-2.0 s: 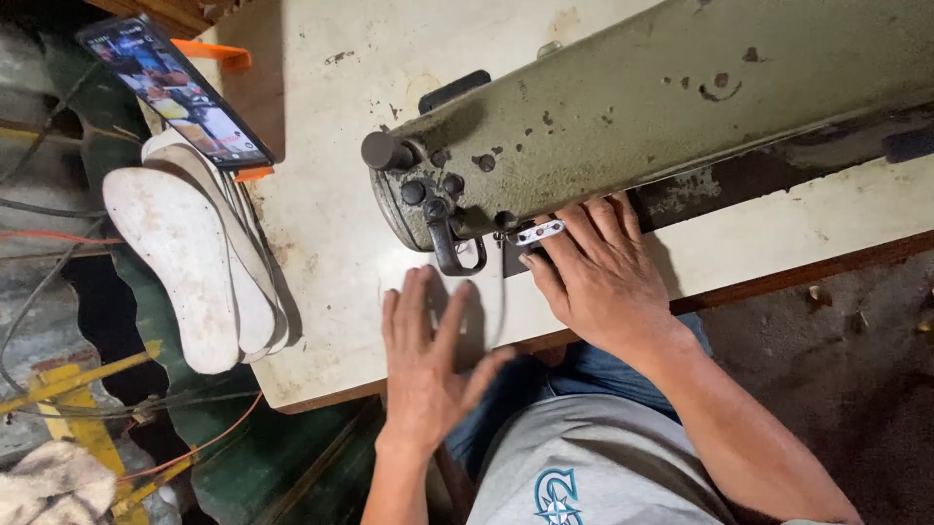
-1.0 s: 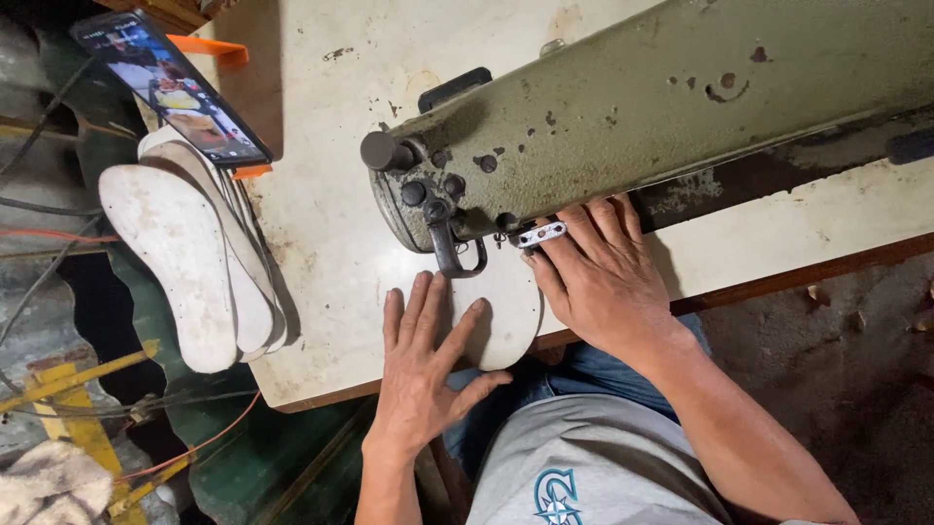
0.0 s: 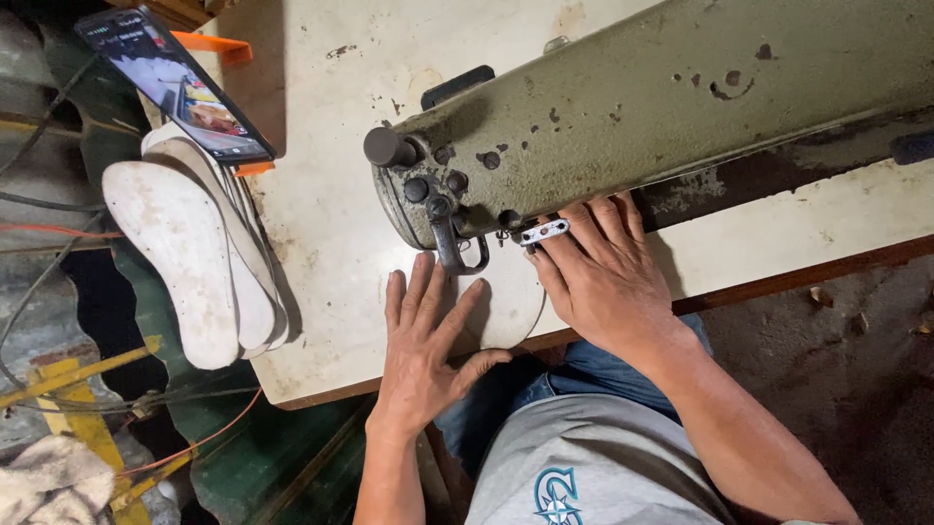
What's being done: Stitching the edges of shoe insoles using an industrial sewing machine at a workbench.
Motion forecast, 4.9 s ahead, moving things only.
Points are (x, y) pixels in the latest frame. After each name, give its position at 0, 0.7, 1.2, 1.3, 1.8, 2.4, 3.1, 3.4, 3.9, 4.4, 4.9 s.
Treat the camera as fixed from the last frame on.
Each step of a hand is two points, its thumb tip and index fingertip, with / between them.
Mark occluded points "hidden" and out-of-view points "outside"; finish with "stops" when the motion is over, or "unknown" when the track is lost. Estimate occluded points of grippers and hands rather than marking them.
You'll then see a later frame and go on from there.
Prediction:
white insole with a round heel stain: (485, 226) (476, 216) (467, 207) (467, 205) (461, 193) (457, 179) (448, 169) (446, 168) (442, 162) (429, 173) (415, 211)
left hand: (509, 357)/(479, 282) (512, 342)/(480, 273) (511, 323)/(475, 267) (510, 323)/(474, 267) (509, 310)/(470, 277) (510, 300)/(459, 238) (512, 293)/(440, 207) (515, 290)/(457, 200) (490, 273)/(461, 208) (511, 263)/(449, 200) (480, 270)/(427, 272)

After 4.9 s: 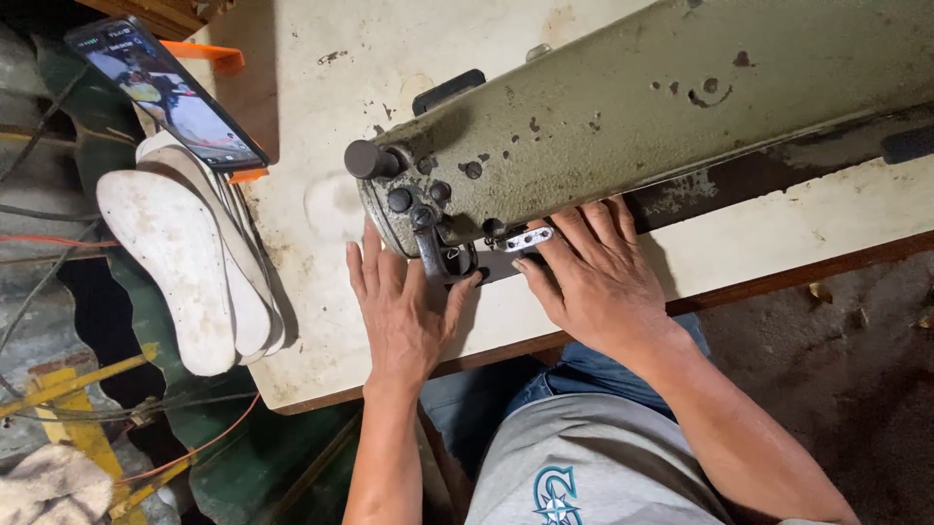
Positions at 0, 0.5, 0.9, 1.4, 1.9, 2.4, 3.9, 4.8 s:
white insole with a round heel stain: (409, 216) (454, 308) (462, 300) (481, 269) (485, 258) (484, 251) (469, 252) (466, 240)
left hand: (474, 275)/(422, 277) (548, 345)/(501, 298) (530, 346)/(478, 280) (536, 371)/(495, 295) (535, 363)/(476, 277) (516, 364)/(477, 284) (493, 328)/(449, 275) (491, 314)/(454, 268)
right hand: (524, 264)/(536, 236) (524, 260)/(540, 246) (523, 263)/(541, 247) (525, 265)/(544, 247) (522, 265)/(540, 242) (522, 266)/(542, 247) (522, 288)/(521, 234) (519, 287)/(518, 240)

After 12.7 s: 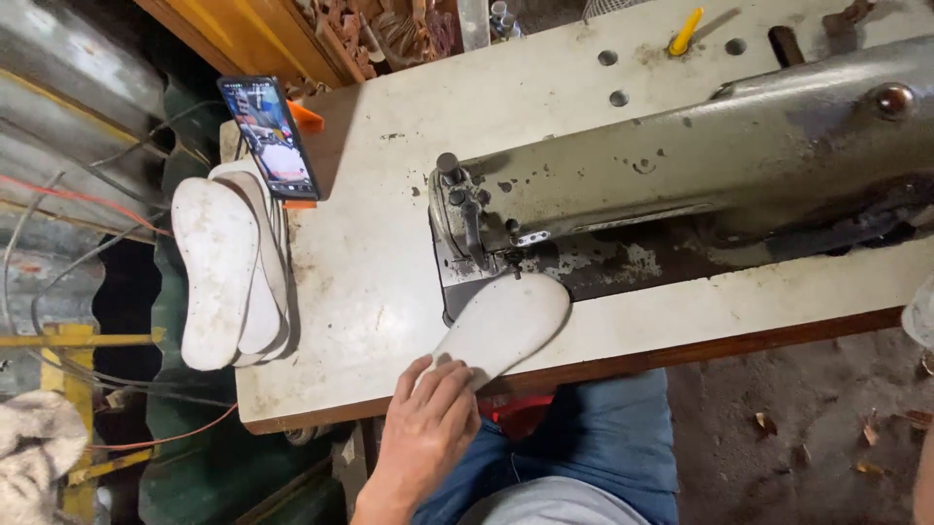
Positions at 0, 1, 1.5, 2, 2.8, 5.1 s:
white insole with a round heel stain: (496, 330) (311, 312) (303, 331) stops
left hand: (470, 395)/(474, 382) (344, 350)/(332, 344) (458, 284)/(464, 266) (456, 290)/(456, 276) (457, 280)/(449, 261) unknown
right hand: (916, 176)/(924, 129) (829, 161)/(827, 119) unknown

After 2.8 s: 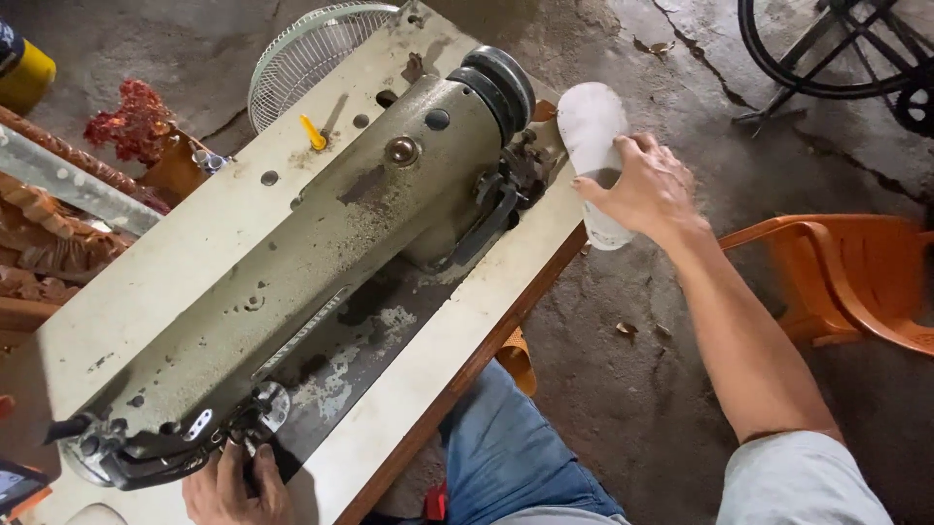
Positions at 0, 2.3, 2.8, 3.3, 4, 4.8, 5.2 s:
white insole with a brown underside: (598, 163) hidden (688, 344) (690, 315) (571, 489) outside outside
right hand: (573, 183)/(613, 147) (648, 422)/(658, 430) (679, 368)/(680, 362) (709, 331)/(685, 322) (606, 485)/(631, 470) outside outside

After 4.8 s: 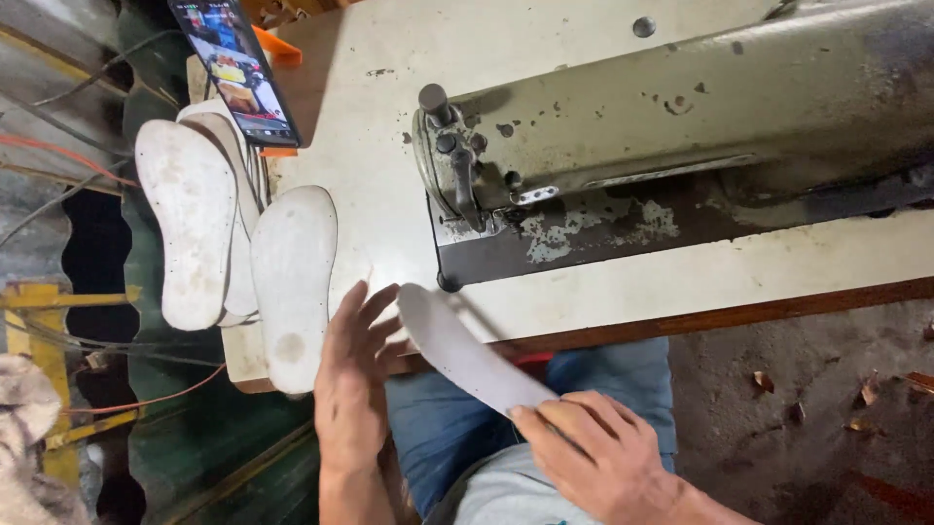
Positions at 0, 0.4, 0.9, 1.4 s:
white insole with a brown underside: (479, 362) (454, 327) (473, 316) (473, 311)
left hand: (347, 371)/(361, 290) (403, 298)/(385, 264) (473, 300)/(461, 255) (471, 275)/(460, 227)
right hand: (539, 434)/(520, 416) (484, 440)/(484, 395) (527, 408)/(495, 354) (508, 388)/(490, 340)

